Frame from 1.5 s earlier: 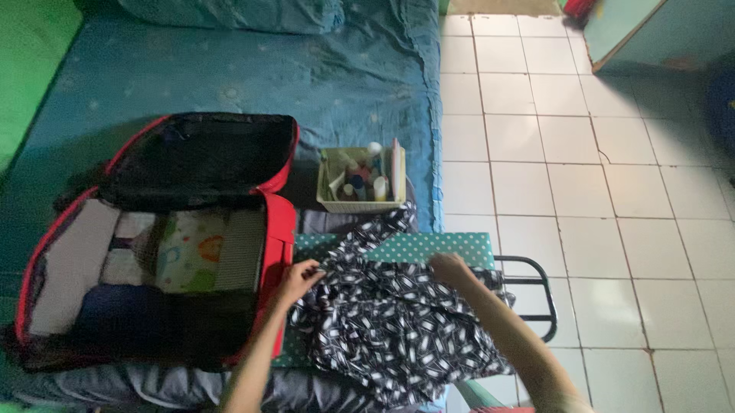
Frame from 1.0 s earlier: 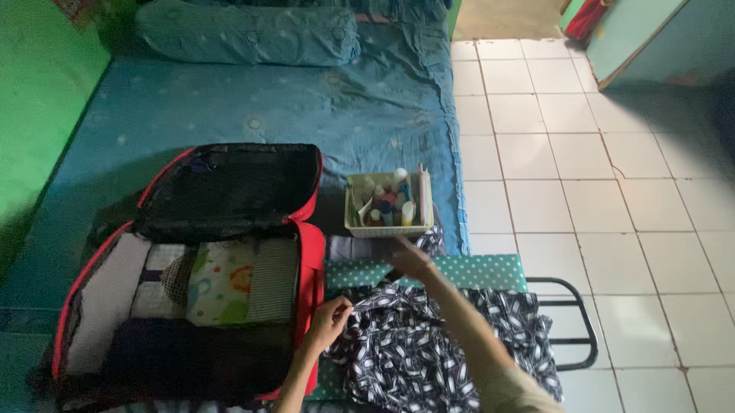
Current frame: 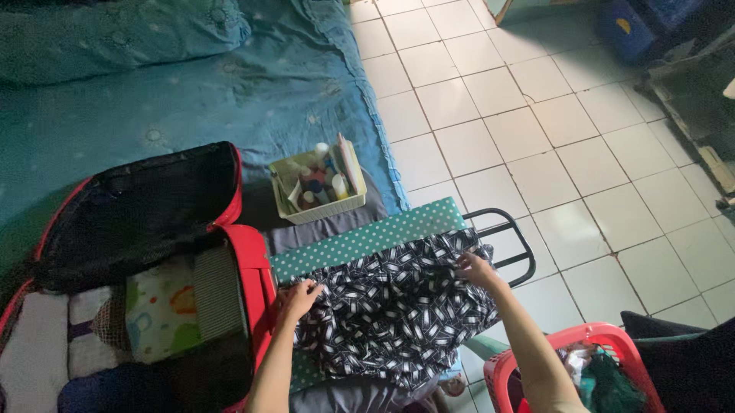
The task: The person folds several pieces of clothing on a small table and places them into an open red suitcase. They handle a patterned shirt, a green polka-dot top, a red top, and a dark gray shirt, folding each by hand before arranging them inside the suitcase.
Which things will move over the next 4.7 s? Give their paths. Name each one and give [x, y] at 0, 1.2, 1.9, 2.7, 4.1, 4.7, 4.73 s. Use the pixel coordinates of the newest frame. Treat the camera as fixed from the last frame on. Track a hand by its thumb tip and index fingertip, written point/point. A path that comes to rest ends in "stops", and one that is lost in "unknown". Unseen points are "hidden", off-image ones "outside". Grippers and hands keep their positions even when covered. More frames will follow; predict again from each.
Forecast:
black shirt with white pattern: [393, 307] [406, 303] [413, 301] [414, 289] [398, 287] [388, 280] [390, 281]
left hand: [322, 284]/[313, 284] [329, 288]/[319, 271] [331, 282]/[317, 265] [314, 264]/[314, 245] [319, 334]/[302, 330] [333, 313]/[323, 323] [340, 313]/[329, 326]
right hand: [451, 275]/[453, 259] [456, 261]/[456, 253] [464, 255]/[464, 220] [462, 223]/[459, 209] [513, 285]/[512, 289] [487, 264]/[488, 264] [482, 268]/[487, 268]

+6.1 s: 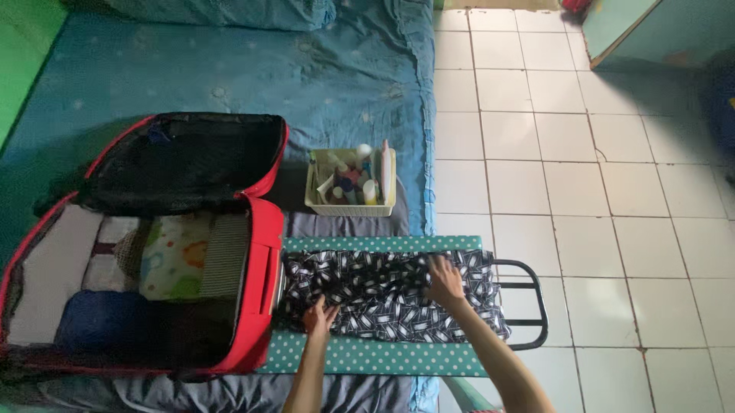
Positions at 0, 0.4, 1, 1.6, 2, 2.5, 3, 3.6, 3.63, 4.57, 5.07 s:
black shirt with white pattern: [388, 296] [392, 292] [392, 280] [380, 288] [373, 289] [351, 286] [355, 284] [373, 284] [371, 285] [382, 283] [368, 292]
left hand: [316, 290]/[327, 291] [315, 296]/[326, 293] [323, 284]/[311, 283] [473, 288]/[470, 247] [467, 283]/[481, 264] [398, 260]/[401, 261] [408, 292]/[400, 273] [417, 253]/[422, 253] [412, 255]/[416, 254] [379, 270]/[389, 266] [367, 295]/[329, 288]
right hand: [427, 278]/[433, 268] [468, 233]/[464, 232] [484, 301]/[506, 301] [479, 305]/[489, 322] [478, 310]/[488, 314] [386, 311]/[406, 287] [419, 289]/[441, 291] [413, 282]/[426, 265] [407, 285]/[420, 267] [392, 299]/[408, 283] [373, 298]/[383, 303]

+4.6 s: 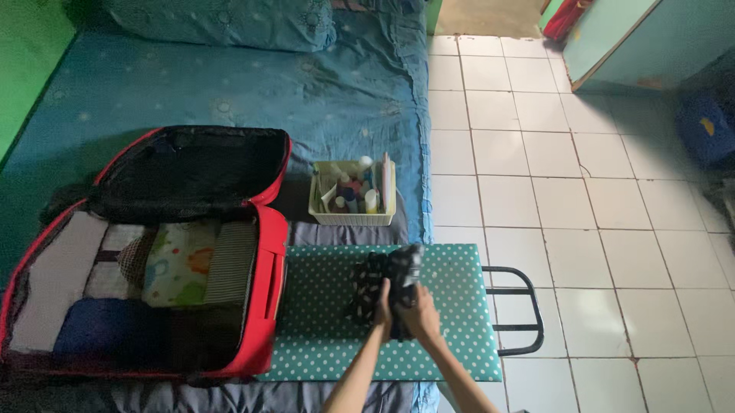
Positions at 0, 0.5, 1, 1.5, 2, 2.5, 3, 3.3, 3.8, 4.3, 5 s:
black shirt with white pattern: [388, 289] [373, 299] [310, 245] [133, 271] [180, 314] [185, 319] [189, 322] stops
left hand: [385, 277]/[394, 273] [374, 302]/[335, 295] [309, 259]/[308, 254] [151, 282]/[97, 257] [164, 317]/[171, 307] [169, 297]/[178, 301] [181, 311]/[185, 291] [183, 308]/[187, 292] [193, 247]/[186, 228] [440, 377]/[445, 351] outside
right hand: [398, 305]/[413, 289] [380, 304]/[389, 310] [339, 244]/[335, 229] [200, 267]/[182, 244] [205, 310]/[213, 295] [227, 294]/[234, 296] [230, 320]/[234, 297] [232, 320]/[231, 300] [307, 270]/[330, 248] outside outside

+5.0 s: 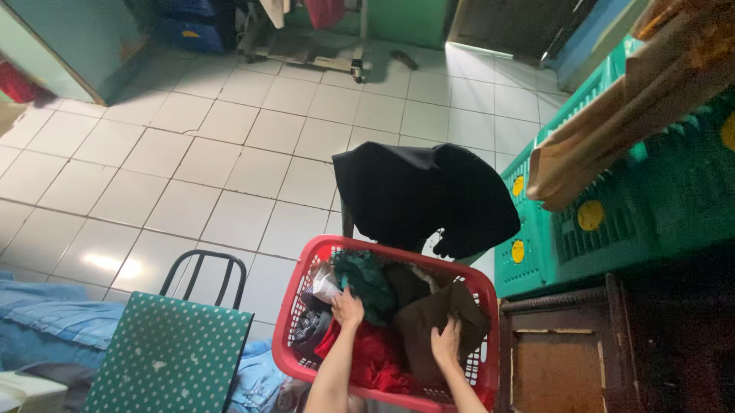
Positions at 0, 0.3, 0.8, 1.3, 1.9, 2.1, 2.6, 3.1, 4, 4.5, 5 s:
green polka-dot top: [365, 283] [364, 294] [224, 332] [158, 400] outside outside outside outside outside [170, 354] [173, 353]
left hand: [362, 291]/[347, 282] [341, 283]/[347, 285] [190, 369]/[189, 352] outside outside outside outside outside outside outside [146, 385]/[128, 382]
right hand: [432, 318]/[450, 302] [390, 287]/[384, 290] [249, 304]/[249, 285] [208, 348]/[231, 316] outside outside/[129, 411] outside outside [3, 159]/outside outside [218, 278]/[229, 267]

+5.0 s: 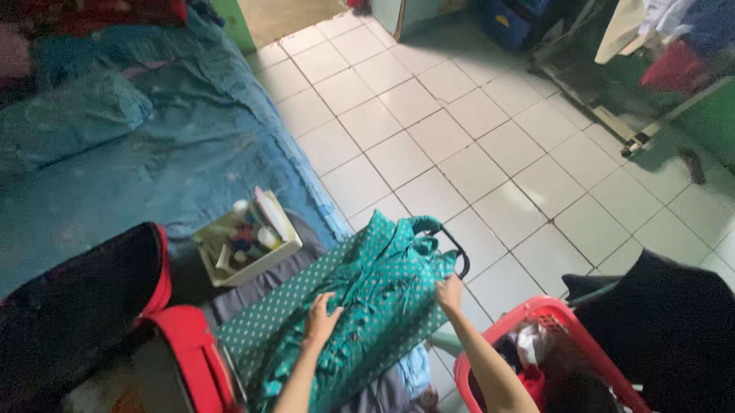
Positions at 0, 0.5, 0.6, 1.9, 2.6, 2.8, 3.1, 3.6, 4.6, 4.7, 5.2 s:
green polka-dot top: [370, 301] [372, 290] [365, 293] [356, 322] [318, 218] [332, 196] [430, 124] [401, 271] [352, 307] [346, 310] [341, 323]
left hand: [341, 307]/[334, 294] [321, 275]/[320, 278] [296, 295]/[296, 298] [394, 286]/[378, 277] [250, 218]/[259, 200] [266, 220]/[285, 192] [429, 196]/[441, 162] [337, 324]/[334, 291] [282, 386]/[273, 382] [290, 398]/[268, 386] [269, 400]/[268, 400]
right hand: [434, 273]/[445, 271] [438, 271]/[446, 272] [439, 272]/[444, 271] [435, 291]/[433, 298] [398, 178]/[387, 162] [415, 139]/[413, 125] [487, 32]/[508, 13] [352, 120]/[347, 100] [288, 304]/[278, 274] [349, 310]/[349, 293] outside

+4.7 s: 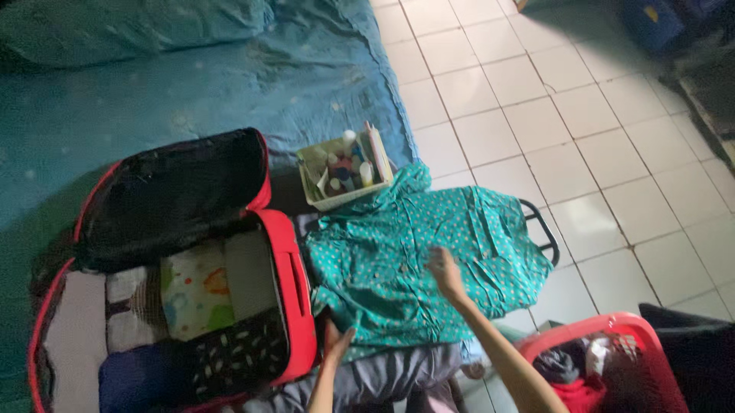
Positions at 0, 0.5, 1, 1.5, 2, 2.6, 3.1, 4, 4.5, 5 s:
green polka-dot top: [423, 262] [416, 271] [416, 275] [410, 290] [416, 270] [419, 259] [425, 256] stops
left hand: [356, 319]/[337, 303] [338, 314]/[334, 314] [336, 331]/[327, 314] [342, 345]/[335, 329] [320, 316]/[325, 306] [357, 277]/[339, 260] [344, 247]/[334, 245] [338, 306]/[325, 302] [335, 297]/[332, 285] [346, 287]/[344, 277]
right hand: [423, 263]/[428, 248] [372, 368]/[369, 350] [407, 323]/[394, 313] [453, 378]/[457, 380] [411, 244]/[443, 239] [448, 326]/[459, 299] [526, 289]/[523, 287] [509, 267]/[516, 266] [440, 239]/[444, 227] [402, 194]/[408, 189]

